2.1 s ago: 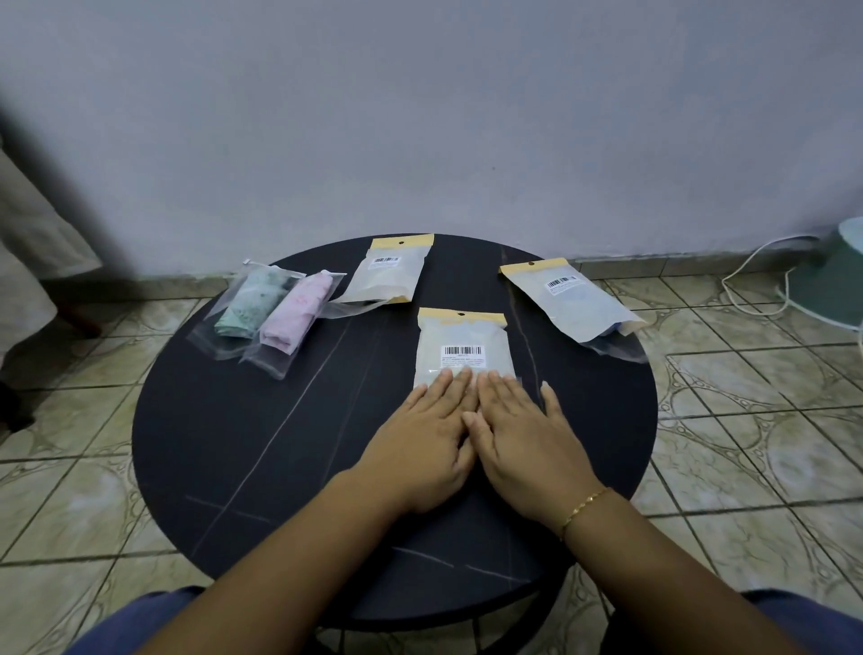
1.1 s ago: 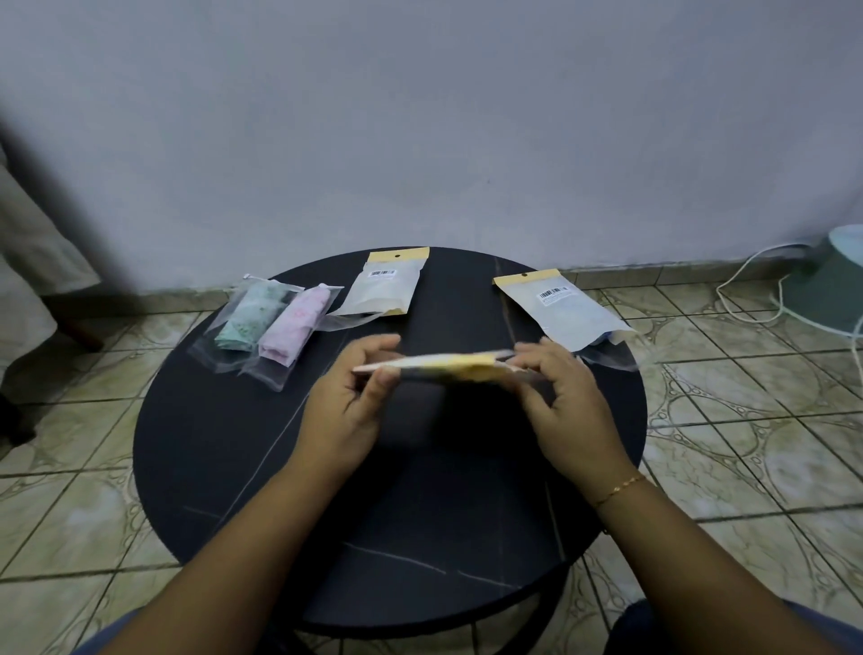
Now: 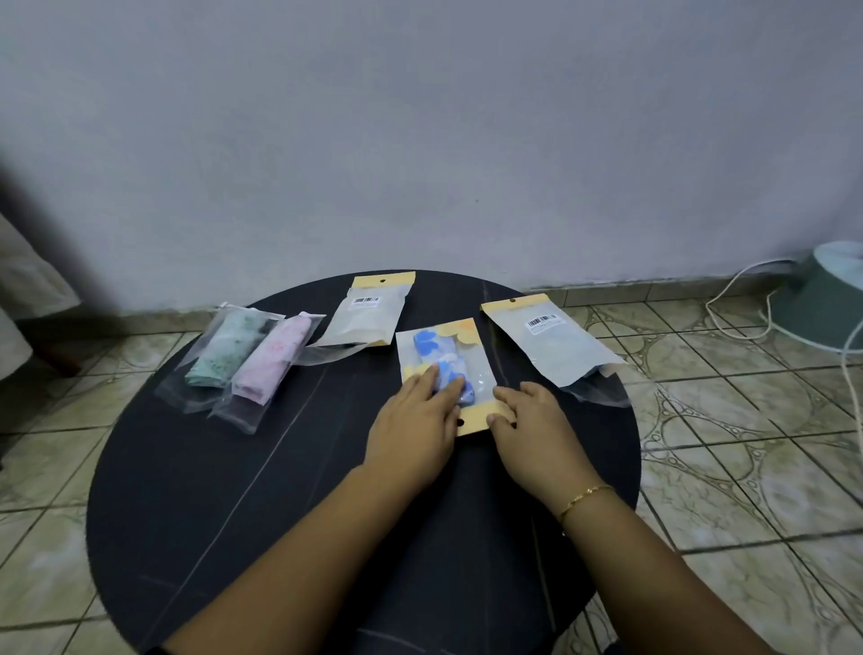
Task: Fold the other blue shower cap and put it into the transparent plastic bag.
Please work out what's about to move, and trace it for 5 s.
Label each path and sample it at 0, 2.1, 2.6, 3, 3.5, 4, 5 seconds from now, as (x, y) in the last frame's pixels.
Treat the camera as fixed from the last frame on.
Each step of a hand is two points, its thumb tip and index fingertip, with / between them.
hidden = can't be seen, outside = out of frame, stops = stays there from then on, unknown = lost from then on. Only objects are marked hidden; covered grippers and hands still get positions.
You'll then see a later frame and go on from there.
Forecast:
yellow floral pouch with blue shower cap: (449, 375) (439, 369) (484, 342) stops
yellow floral pouch with blue shower cap: (553, 340) hidden (376, 457) (347, 450) (381, 457) (394, 461) (396, 455)
right hand: (492, 406)/(496, 377) (424, 419)/(408, 376) (471, 372)/(483, 369) (411, 494)/(374, 443) (416, 580)/(409, 489) (447, 538)/(433, 514) (436, 515)/(436, 528)

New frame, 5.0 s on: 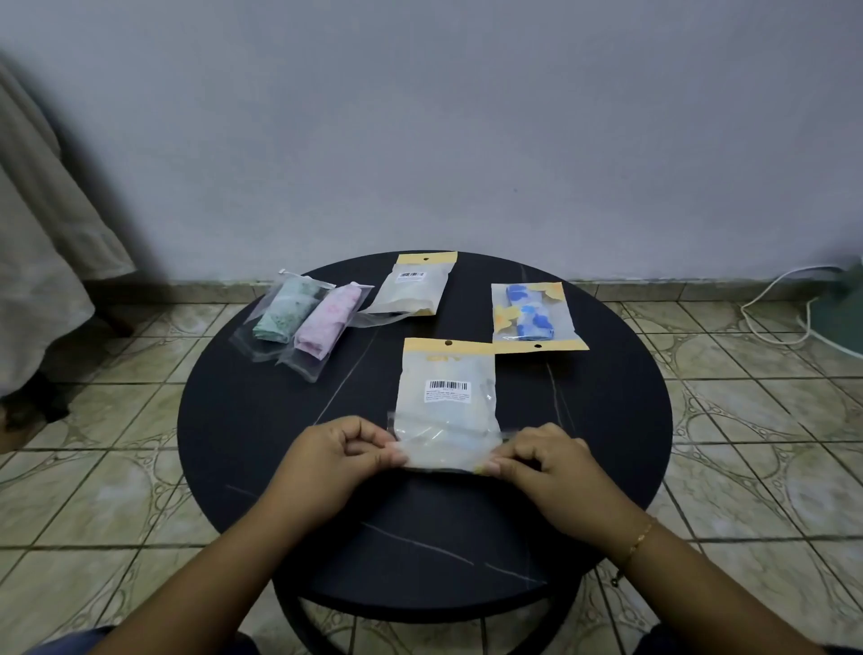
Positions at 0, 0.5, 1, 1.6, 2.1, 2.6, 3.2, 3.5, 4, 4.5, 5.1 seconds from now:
yellow floral pouch with blue shower cap: (534, 317) (534, 317) (534, 317) (534, 317) (534, 317) (534, 317) (535, 311) (561, 319) (599, 332) (617, 356) (599, 353)
yellow floral pouch with blue shower cap: (446, 405) (441, 402) (438, 398) (439, 395) (429, 342) (461, 394) (468, 387) (476, 366) (494, 358) (493, 357) (516, 341)
left hand: (405, 456)/(397, 444) (393, 425)/(385, 443) (396, 421)/(386, 425) (448, 460)/(453, 393) (400, 389)/(419, 364) (441, 447)/(444, 477) (491, 433)/(484, 420) (507, 416)/(497, 396) (531, 393)/(506, 390) (519, 394)/(511, 381) (549, 376)/(538, 352)
right hand: (482, 459)/(483, 468) (478, 427)/(488, 459) (473, 419)/(495, 402) (470, 414)/(453, 385) (472, 406)/(476, 382) (474, 403)/(477, 375) (521, 366)/(512, 316) (534, 366)/(545, 332) (550, 363)/(579, 343) (571, 360)/(571, 324) (587, 358)/(583, 330)

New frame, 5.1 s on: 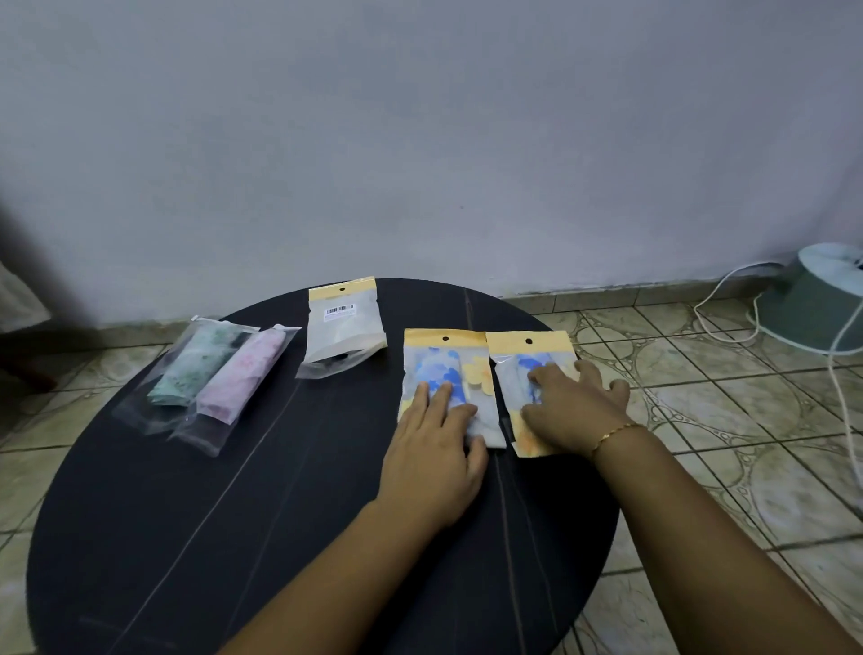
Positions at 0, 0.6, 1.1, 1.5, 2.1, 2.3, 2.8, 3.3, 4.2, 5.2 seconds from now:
yellow floral pouch with blue shower cap: (542, 390) (533, 356) stops
yellow floral pouch with blue shower cap: (449, 386) (450, 359) stops
yellow floral pouch with pale patterned cap: (344, 324) (344, 324) (341, 334) (311, 409) (314, 460) (312, 459) (317, 465) (322, 462) (312, 466) (279, 442)
left hand: (481, 431)/(475, 395) (451, 393)/(447, 368) (336, 413)/(332, 400) (306, 559)/(306, 532) (196, 643)/(210, 530) (266, 580)/(266, 506) (269, 526)/(258, 503) (256, 505)/(235, 472) (310, 533)/(321, 460) (221, 434)/(307, 473)
right hand: (529, 397)/(526, 364) (501, 357)/(513, 330) (385, 444)/(395, 420) (356, 506)/(371, 411) (365, 529)/(364, 455) (364, 520)/(359, 491) (363, 497)/(381, 533) (363, 492)/(381, 524) (313, 545)/(329, 467) (259, 521)/(277, 454)

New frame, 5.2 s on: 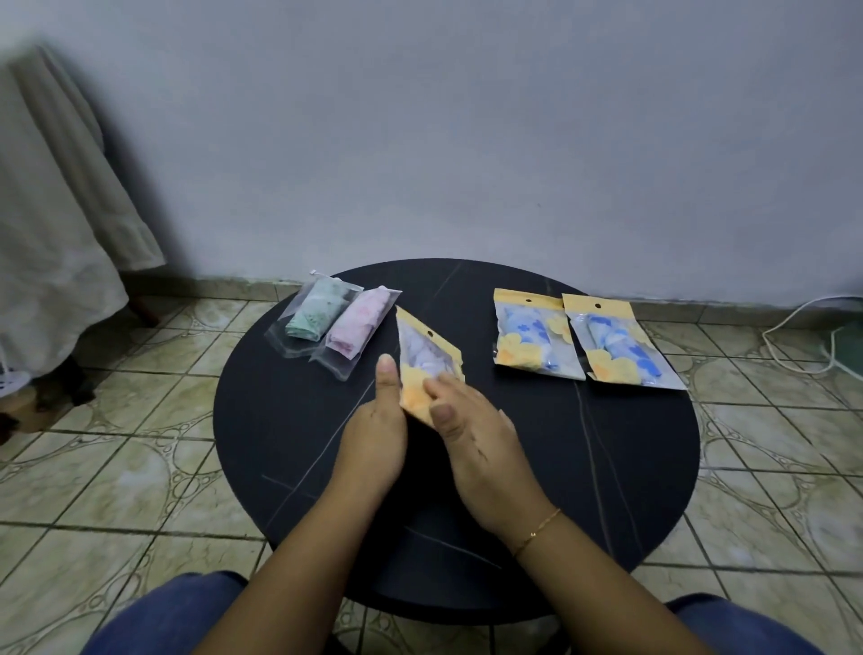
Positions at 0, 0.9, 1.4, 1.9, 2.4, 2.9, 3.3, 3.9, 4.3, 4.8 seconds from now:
yellow floral pouch with pale patterned cap: (427, 363) (441, 327) (454, 317) stops
clear bag with pink shower cap: (357, 324) (357, 324) (360, 319) (377, 333) (393, 416) (421, 432) (418, 436) (424, 427) stops
left hand: (387, 349)/(432, 399) (435, 363)/(432, 357) (418, 343)/(403, 304) (393, 354)/(386, 337) (381, 434)/(412, 422) (377, 512)/(419, 483) (416, 520)/(420, 481) (417, 494)/(398, 460) (409, 466)/(386, 447) (420, 455)/(390, 432)
right hand: (439, 406)/(416, 377) (436, 370)/(429, 332) (429, 356)/(437, 329) (410, 409)/(403, 360) (433, 473)/(406, 440) (461, 515)/(451, 511) (454, 501)/(446, 489) (451, 484)/(458, 490) (451, 482)/(459, 491) (445, 475)/(431, 466)

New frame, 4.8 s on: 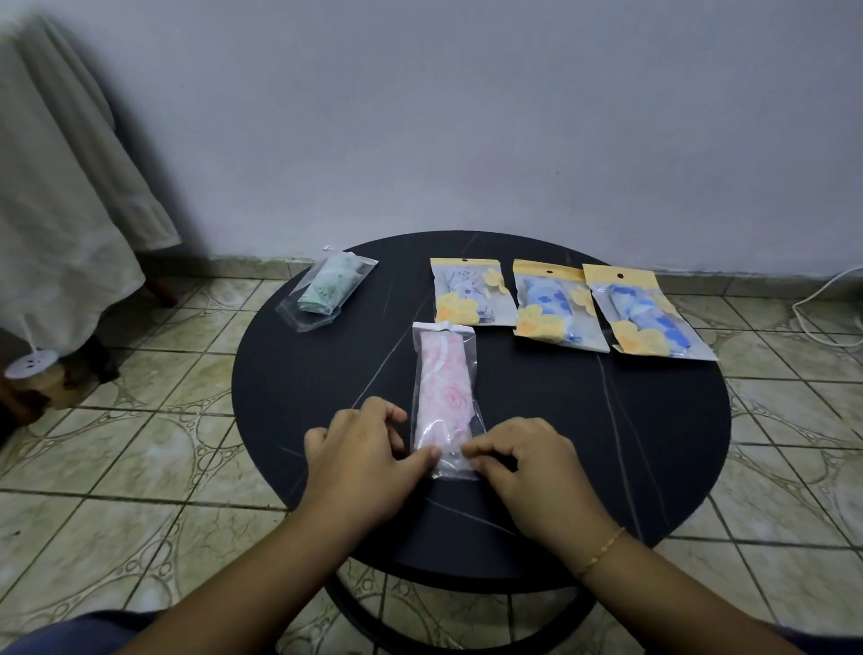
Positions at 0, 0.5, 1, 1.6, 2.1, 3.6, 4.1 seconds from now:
clear bag with pink shower cap: (445, 397) (428, 405) (386, 357) (385, 363) (370, 340) (406, 285) (406, 285)
clear bag with green shower cap: (329, 285) (329, 285) (329, 285) (329, 285) (329, 285) (319, 292) (322, 342)
left hand: (440, 427)/(409, 405) (410, 448)/(392, 408) (390, 404)/(371, 370) (398, 420)/(399, 386) (359, 365)/(362, 325) (270, 324)/(263, 291) (312, 390)/(344, 320)
right hand: (465, 448)/(450, 439) (487, 451)/(443, 424) (386, 441)/(383, 392) (405, 401)/(389, 362) (362, 392)/(349, 352) (344, 336)/(339, 337) (374, 387)/(371, 393)

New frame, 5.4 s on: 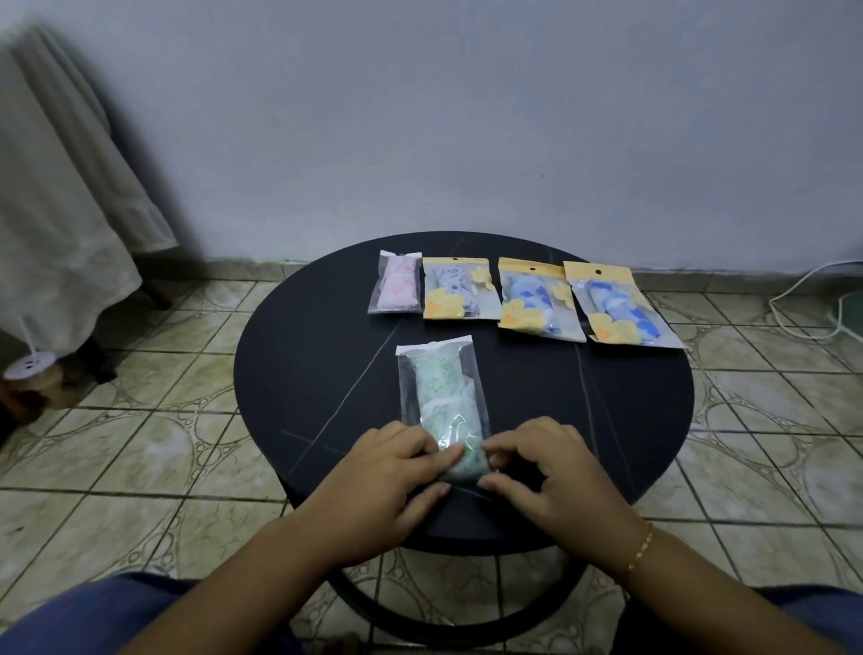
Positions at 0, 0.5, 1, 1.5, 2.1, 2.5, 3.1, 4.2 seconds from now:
clear bag with green shower cap: (444, 405) (442, 403) (434, 404) (433, 406) (414, 379) (394, 390) (303, 349) (332, 266)
left hand: (450, 485)/(467, 442) (454, 470)/(458, 452) (430, 461)/(447, 426) (417, 449)/(406, 396) (403, 416)/(418, 373) (414, 468)/(413, 418) (332, 396)/(335, 374) (342, 299)/(352, 278)
right hand: (480, 480)/(477, 450) (467, 462)/(461, 458) (470, 447)/(467, 437) (482, 446)/(452, 422) (460, 381)/(429, 428) (441, 401)/(417, 381) (347, 371)/(337, 355) (376, 336)/(389, 300)

